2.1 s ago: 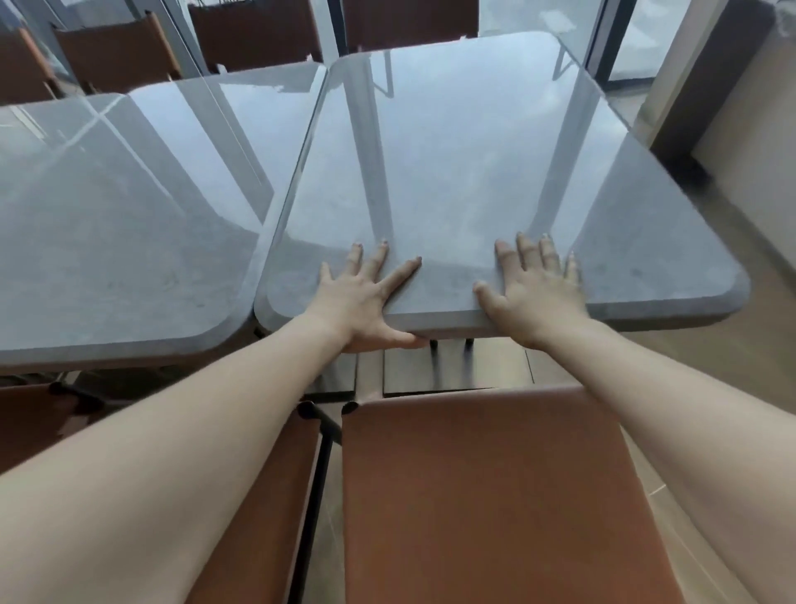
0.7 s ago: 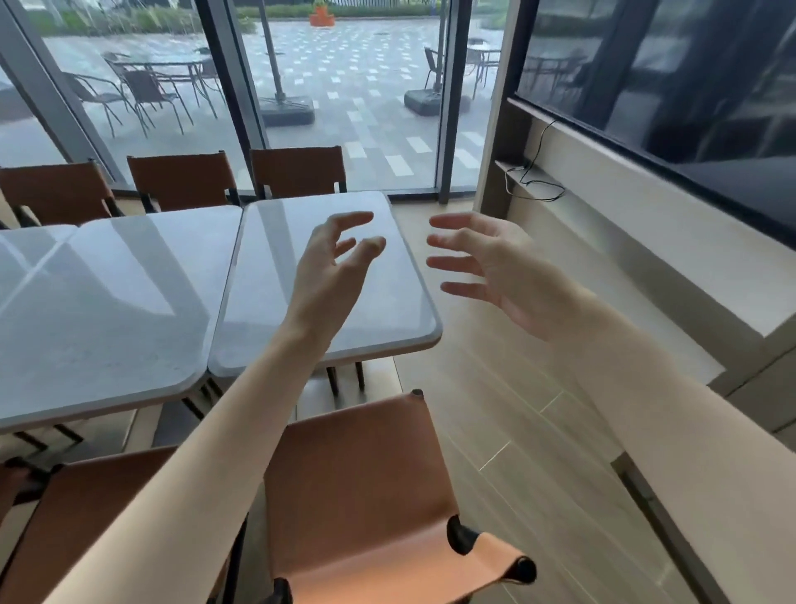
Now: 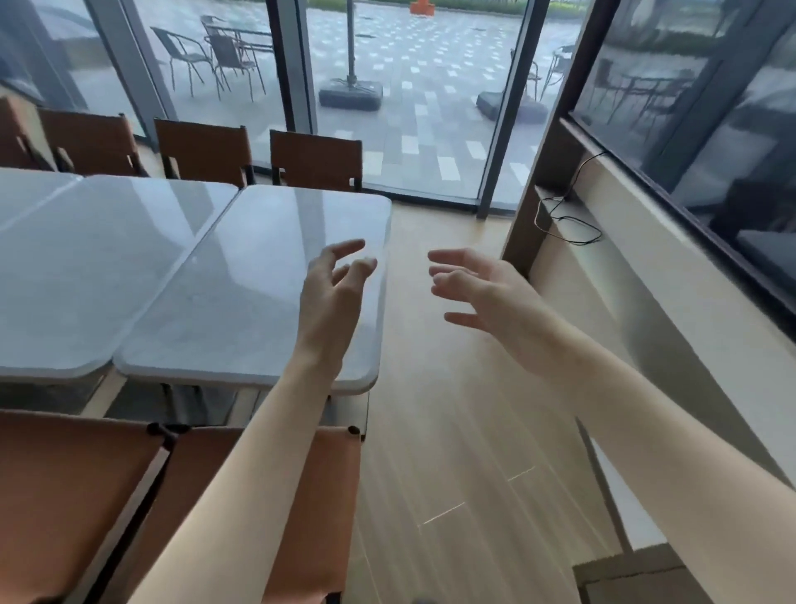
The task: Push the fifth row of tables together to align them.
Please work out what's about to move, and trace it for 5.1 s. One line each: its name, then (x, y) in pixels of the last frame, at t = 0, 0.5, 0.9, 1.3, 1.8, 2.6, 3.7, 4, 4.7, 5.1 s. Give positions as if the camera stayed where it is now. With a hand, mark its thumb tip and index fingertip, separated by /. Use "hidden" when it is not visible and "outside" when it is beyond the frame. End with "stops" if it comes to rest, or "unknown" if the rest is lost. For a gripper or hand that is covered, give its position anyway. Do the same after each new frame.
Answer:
grey marble-top table: (280, 271) (280, 271) (280, 271) (280, 271) (280, 271) (280, 271) (284, 283) stops
left hand: (369, 253)/(365, 233) (247, 215)/(242, 208) (155, 216)/(151, 215) (278, 207)/(268, 207) (339, 202)/(333, 199) (404, 201)/(401, 197) (385, 292)/(352, 271) stops
right hand: (438, 276)/(427, 255) (295, 188)/(280, 182) (228, 162)/(207, 160) (295, 149)/(278, 149) (339, 152)/(323, 153) (420, 173)/(409, 166) (389, 276)/(349, 268) stops

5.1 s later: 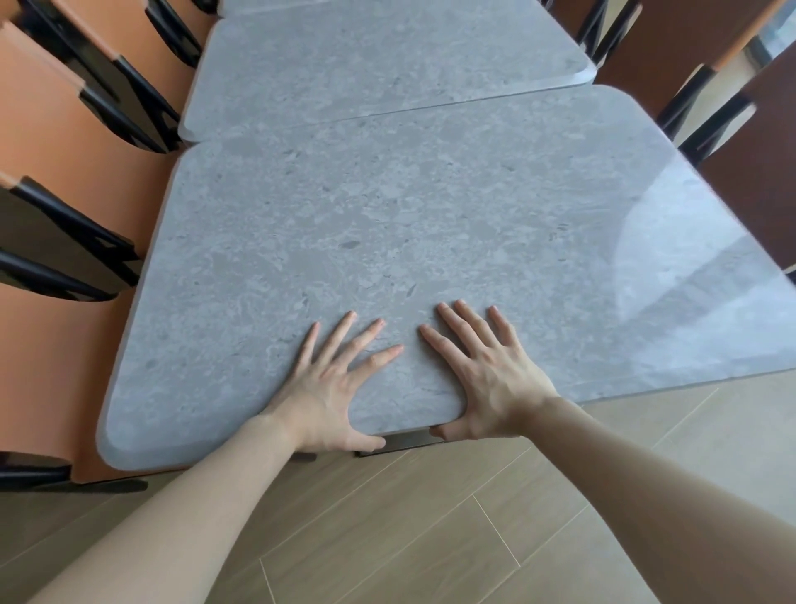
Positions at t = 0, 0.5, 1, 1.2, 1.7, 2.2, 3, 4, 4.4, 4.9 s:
grey marble-top table: (429, 255) (411, 272) stops
left hand: (387, 442)/(400, 342) (404, 385)/(396, 342) (504, 381)/(488, 339) (776, 246)/(764, 199) unknown
right hand: (433, 437)/(428, 324) (424, 415)/(430, 320) (634, 306)/(606, 296) outside unknown

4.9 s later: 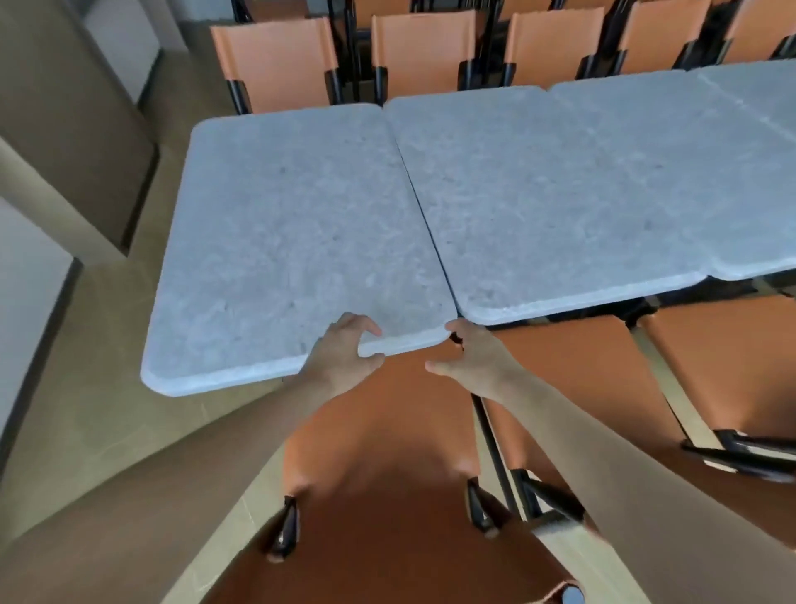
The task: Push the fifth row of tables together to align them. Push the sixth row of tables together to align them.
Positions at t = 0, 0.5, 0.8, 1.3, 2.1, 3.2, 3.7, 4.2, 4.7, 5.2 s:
left hand: (380, 356)/(382, 335) (349, 368)/(363, 305) (359, 368)/(361, 310) (367, 364)/(363, 308) (369, 368)/(368, 311) (367, 360)/(369, 306) (366, 358)/(368, 303) (367, 372)/(358, 327) (203, 370)/(205, 338) outside
right hand: (426, 364)/(445, 324) (381, 355)/(404, 297) (379, 358)/(388, 305) (378, 356)/(388, 299) (378, 353)/(386, 295) (379, 351)/(386, 294) (379, 349)/(386, 292) (382, 348)/(393, 304) (312, 310)/(296, 278) outside

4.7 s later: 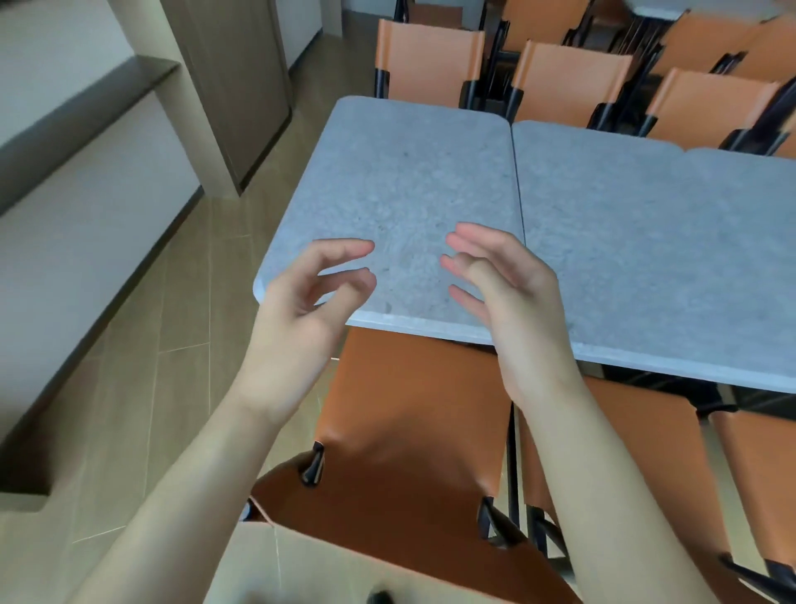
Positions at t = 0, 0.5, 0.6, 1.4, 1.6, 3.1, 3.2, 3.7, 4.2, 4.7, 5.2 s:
grey marble-top table: (410, 205) (410, 205) (410, 205) (410, 205) (410, 205) (410, 205) (410, 205) (431, 205) (433, 184) (434, 164) (420, 93)
left hand: (369, 275)/(380, 251) outside outside outside/(14, 10) outside (396, 79)/(405, 84) (418, 85)/(430, 87) (446, 124)/(464, 125) (448, 122)/(465, 123) (449, 122)/(467, 122) (452, 68)/(462, 76)
right hand: (457, 261)/(453, 231) (5, 141)/outside outside (82, 6)/outside outside (437, 105)/(451, 117) (461, 110)/(478, 122) (486, 123)/(507, 138) (489, 123)/(509, 134) (489, 124)/(509, 135) (470, 65)/(481, 81)

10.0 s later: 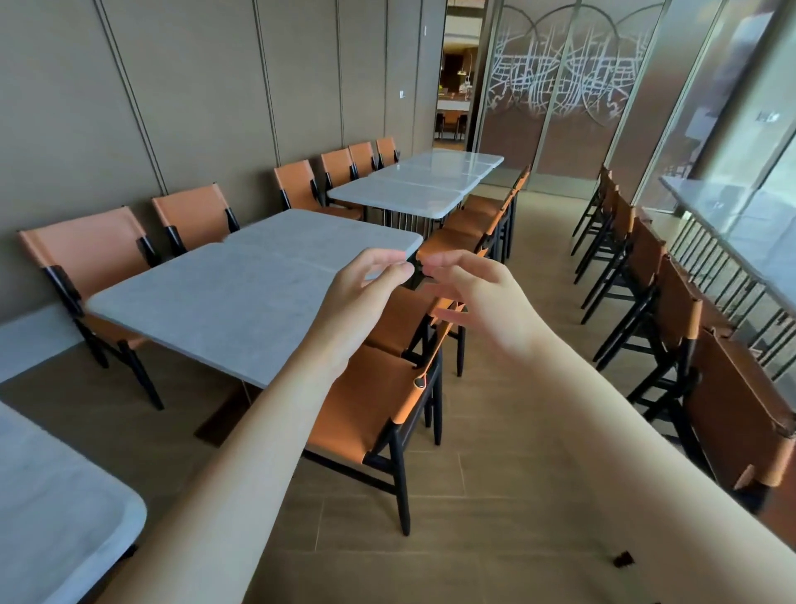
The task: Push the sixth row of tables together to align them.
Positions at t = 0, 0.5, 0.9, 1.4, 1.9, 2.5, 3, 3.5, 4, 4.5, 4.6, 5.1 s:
grey marble-top table: (323, 240) (323, 240) (323, 240) (323, 240) (323, 240) (323, 240) (323, 240) (323, 240) (323, 240) (323, 240) (338, 248) (333, 252)
left hand: (409, 259)/(414, 250) (514, 224)/(517, 219) (488, 226)/(486, 224) (432, 233)/(432, 234) (415, 239)/(415, 240) (449, 215)/(448, 217) (453, 204)/(452, 207) (435, 217)/(432, 218) (414, 243)/(416, 248) (367, 271)/(370, 287) (363, 270)/(366, 289) (360, 276)/(363, 283)
right hand: (438, 266)/(421, 264) (529, 211)/(519, 213) (502, 216)/(491, 216) (456, 207)/(450, 208) (437, 204)/(431, 205) (459, 187)/(456, 186) (464, 175)/(460, 174) (438, 194)/(435, 194) (410, 227)/(410, 232) (396, 249)/(399, 262) (397, 248)/(400, 263) (405, 240)/(402, 249)

